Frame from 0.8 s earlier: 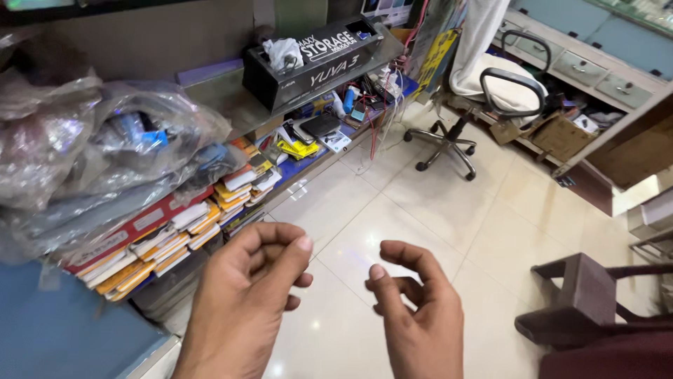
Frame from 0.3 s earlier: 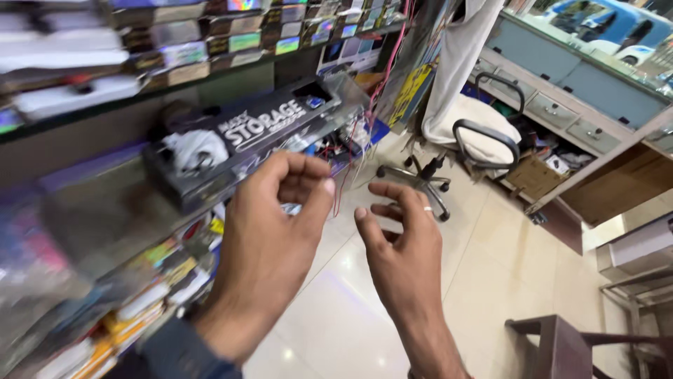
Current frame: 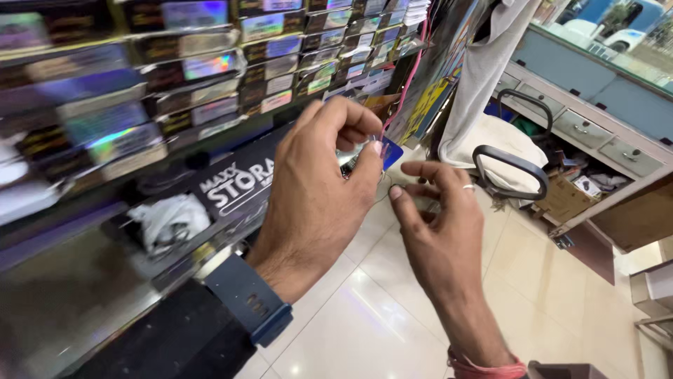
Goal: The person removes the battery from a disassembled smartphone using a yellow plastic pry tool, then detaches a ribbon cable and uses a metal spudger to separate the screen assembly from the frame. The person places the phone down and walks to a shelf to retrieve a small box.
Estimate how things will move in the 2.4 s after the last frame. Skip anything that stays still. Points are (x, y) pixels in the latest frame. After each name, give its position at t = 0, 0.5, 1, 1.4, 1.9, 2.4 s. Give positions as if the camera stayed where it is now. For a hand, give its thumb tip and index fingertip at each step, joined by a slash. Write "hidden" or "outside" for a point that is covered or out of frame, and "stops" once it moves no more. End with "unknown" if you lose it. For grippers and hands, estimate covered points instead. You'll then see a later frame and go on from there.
left hand: (377, 143)/(371, 133) (380, 86)/(388, 40) (344, 70)/(356, 23) (383, 67)/(390, 35) (382, 30)/(380, 13) (377, 37)/(382, 12)
right hand: (392, 191)/(402, 169) (395, 93)/(401, 49) (404, 50)/(416, 10) (387, 47)/outside (400, 31)/outside (411, 13)/(414, 8)

